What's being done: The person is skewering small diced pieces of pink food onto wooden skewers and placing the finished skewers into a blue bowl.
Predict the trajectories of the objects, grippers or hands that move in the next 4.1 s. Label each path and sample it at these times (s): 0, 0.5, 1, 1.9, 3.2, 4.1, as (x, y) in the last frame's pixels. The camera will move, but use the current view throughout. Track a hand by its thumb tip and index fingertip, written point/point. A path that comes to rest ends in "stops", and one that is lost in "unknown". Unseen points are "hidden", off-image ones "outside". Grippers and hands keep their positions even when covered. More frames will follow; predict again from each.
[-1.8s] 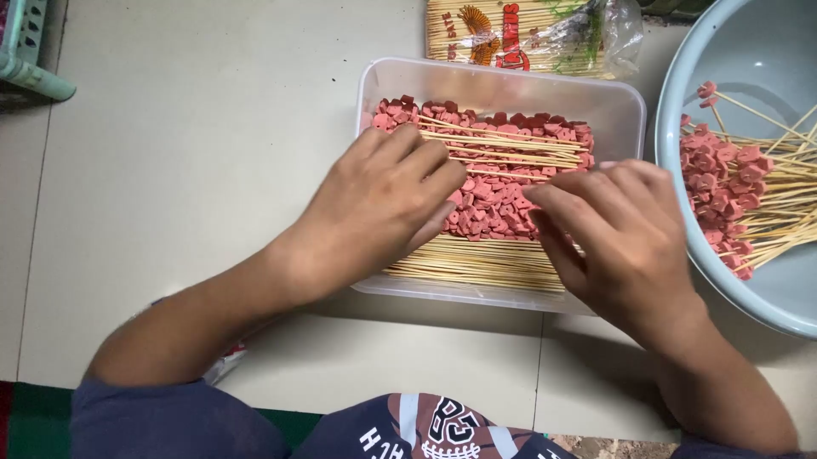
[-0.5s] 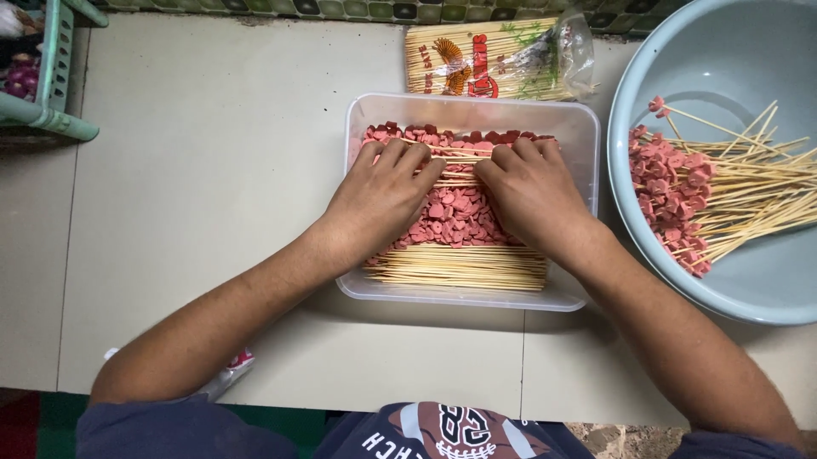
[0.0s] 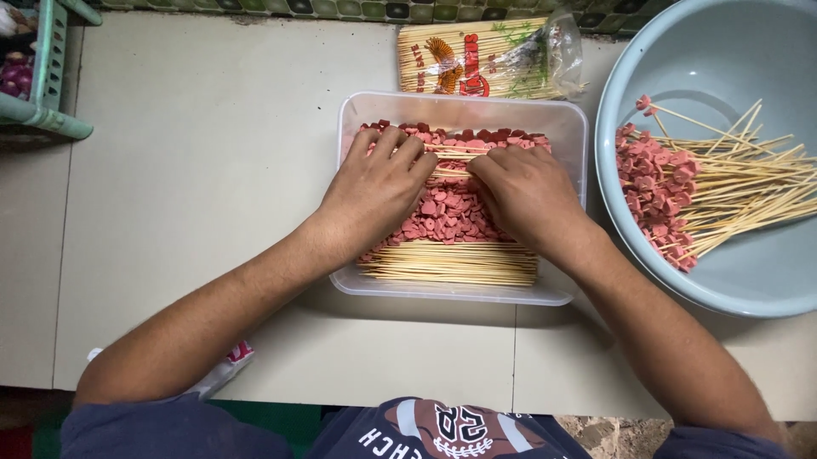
bunch of skewers with pink pieces: (453, 172) (479, 207) (580, 255) (798, 214) (797, 175) hidden
left hand: (416, 185)/(426, 164) (456, 209)/(442, 203) (534, 248)/(521, 247) (718, 236)/(750, 218) (737, 191)/(774, 184) (564, 218)/(584, 173)
right hand: (479, 182)/(479, 176) (512, 214)/(507, 206) (620, 257)/(607, 254) outside (813, 182)/(797, 170) (657, 197)/(622, 190)

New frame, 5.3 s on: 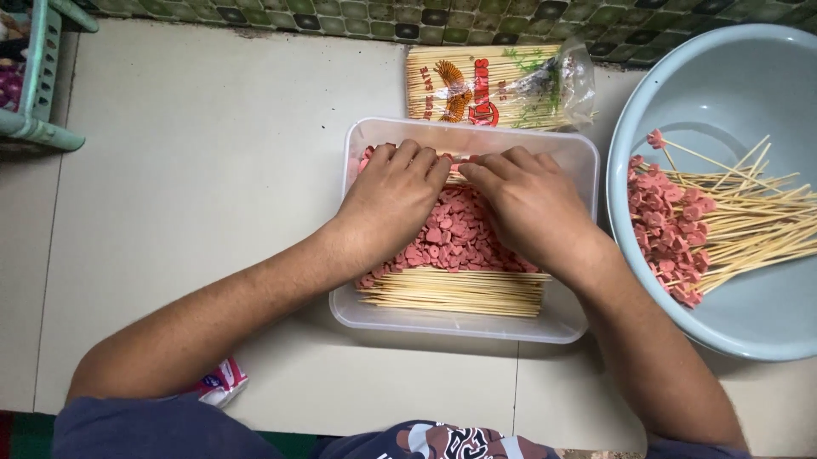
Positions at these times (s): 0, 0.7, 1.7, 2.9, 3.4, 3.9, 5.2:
bunch of skewers with pink pieces: (456, 171) (451, 187) (474, 216) (741, 263) (738, 225) (732, 216) hidden
left hand: (430, 186)/(438, 171) (429, 178)/(430, 172) (440, 226)/(442, 214) (696, 277)/(702, 270) (715, 240)/(720, 228) (720, 229)/(747, 198) (483, 246)/(498, 205)
right hand: (488, 197)/(465, 175) (486, 196)/(470, 185) (505, 229)/(495, 215) (814, 281)/(789, 267) (799, 224)/(788, 220) (784, 218)/(765, 205) (514, 240)/(500, 224)

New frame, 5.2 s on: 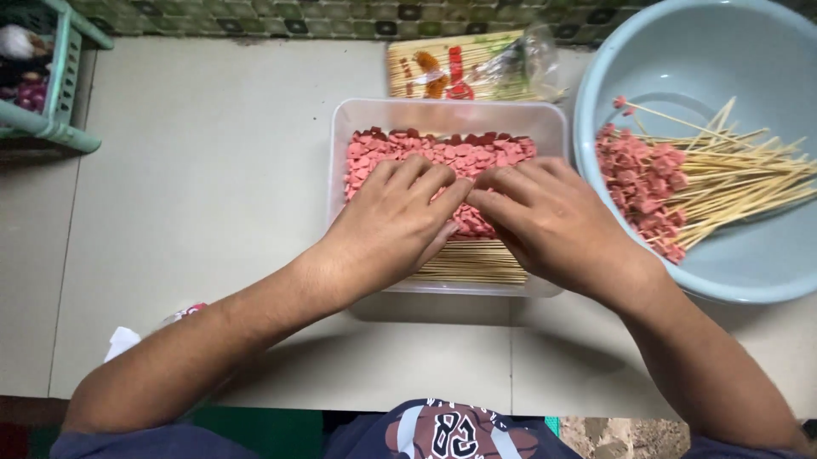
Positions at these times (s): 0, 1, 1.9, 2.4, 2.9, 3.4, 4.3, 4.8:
wooden skewer: hidden hidden hidden hidden (477, 217) (490, 220) (515, 215) (515, 216)
left hand: (454, 222)/(465, 178) (405, 273)/(404, 248) (403, 263)/(403, 246) (405, 264)/(404, 245) (414, 222)/(399, 216) (409, 226)/(401, 213) (393, 229)/(398, 204) (395, 231)/(402, 206)
right hand: (482, 212)/(467, 197) (449, 265)/(448, 256) (446, 263)/(451, 255) (447, 260)/(452, 254) (446, 222)/(433, 218) (440, 223)/(427, 220) (452, 216)/(447, 210) (448, 215)/(446, 211)

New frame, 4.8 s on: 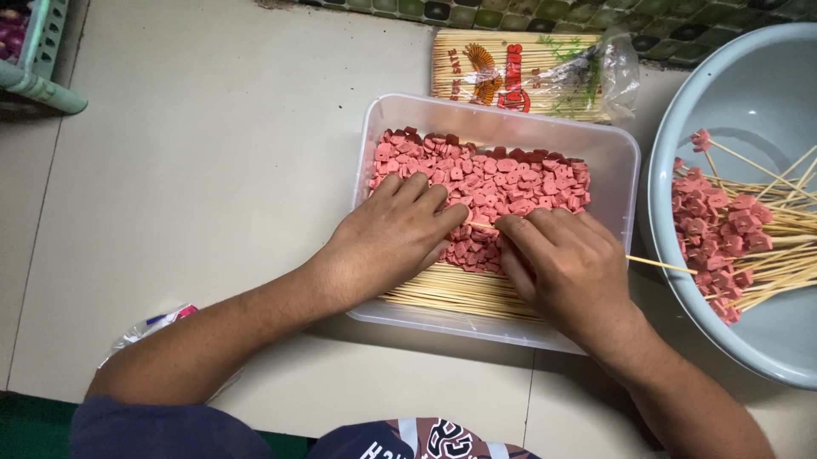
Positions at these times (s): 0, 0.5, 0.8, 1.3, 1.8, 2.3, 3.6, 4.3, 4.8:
wooden skewer: (581, 247) (585, 245) (585, 245) (580, 242) (580, 245) (578, 244) (575, 243) (569, 229) (505, 184)
left hand: (441, 242)/(452, 217) (438, 238)/(443, 219) (440, 236)/(441, 216) (455, 217)/(449, 204) (452, 224)/(452, 214) (460, 222)/(458, 206) (453, 222)/(456, 208) (447, 227)/(447, 214) (419, 166)/(413, 154)
right hand: (505, 235)/(505, 231) (509, 230)/(508, 230) (508, 230)/(508, 230) (519, 222)/(520, 215) (513, 225)/(515, 220) (512, 226)/(513, 219) (506, 226)/(510, 223) (508, 226)/(507, 218) (547, 198)/(537, 186)

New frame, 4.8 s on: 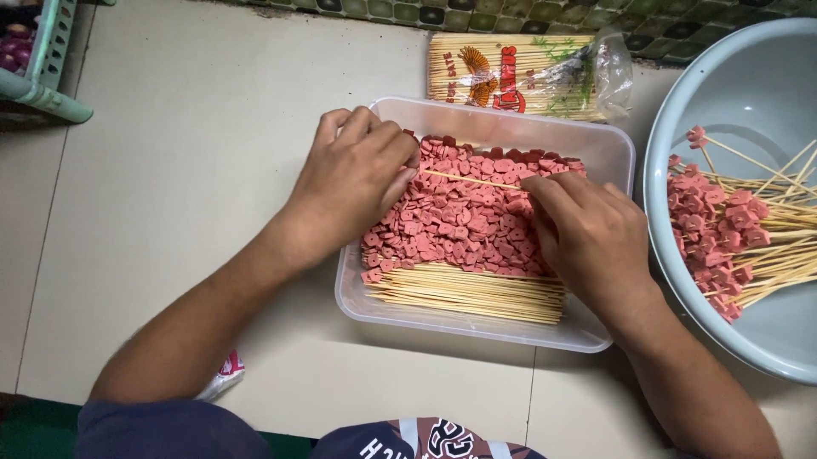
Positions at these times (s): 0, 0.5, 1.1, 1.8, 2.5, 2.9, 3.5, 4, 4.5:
wooden skewer: hidden hidden hidden hidden hidden hidden (507, 252) (526, 211) (571, 266)
left hand: (415, 169)/(409, 157) (406, 169)/(400, 164) (402, 164)/(403, 155) (442, 291)/(444, 262) (433, 280)/(437, 257) (430, 272)/(436, 254) (449, 258)/(451, 244) (450, 199)/(444, 195) (455, 232)/(452, 220)
right hand: (542, 197)/(532, 186) (530, 216)/(511, 186) (528, 212)/(508, 185) (491, 267)/(500, 281) (483, 283)/(487, 278) (487, 282)/(485, 276) (489, 257)/(484, 255) (555, 217)/(539, 205) (511, 251)/(497, 237)

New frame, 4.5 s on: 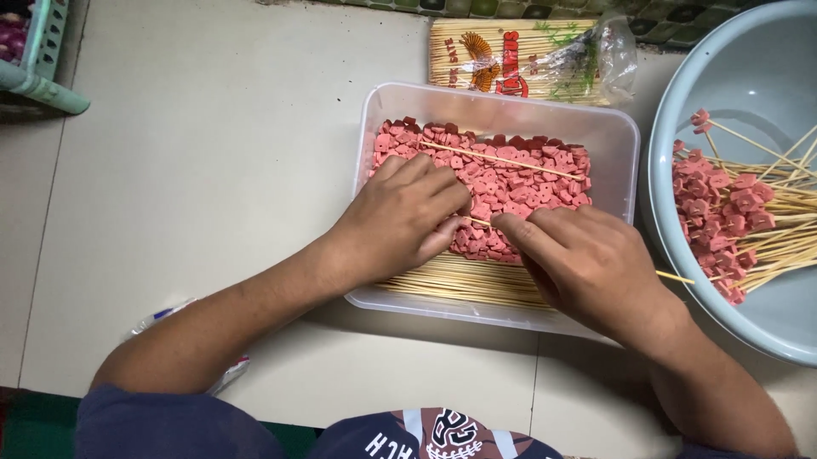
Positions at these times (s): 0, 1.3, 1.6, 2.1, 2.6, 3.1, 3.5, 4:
wooden skewer: (578, 250) (576, 247) (574, 245) (579, 243) (580, 243) (541, 209) (527, 172) (498, 167)
small pink food piece: (463, 215) (462, 211) (464, 213) (465, 212) (471, 220) (449, 188) hidden hidden
left hand: (460, 219)/(457, 206) (458, 209)/(453, 208) (461, 216)/(456, 208) (456, 216)/(456, 208) (464, 220)/(457, 211) (446, 190)/(444, 176) (425, 146)/(421, 144) (421, 156)/(410, 150)
right hand: (517, 236)/(503, 223) (514, 235)/(503, 220) (510, 231)/(501, 216) (512, 232)/(504, 215) (513, 234)/(498, 222) (526, 211)/(515, 198) (562, 173)/(561, 170) (528, 204)/(520, 170)

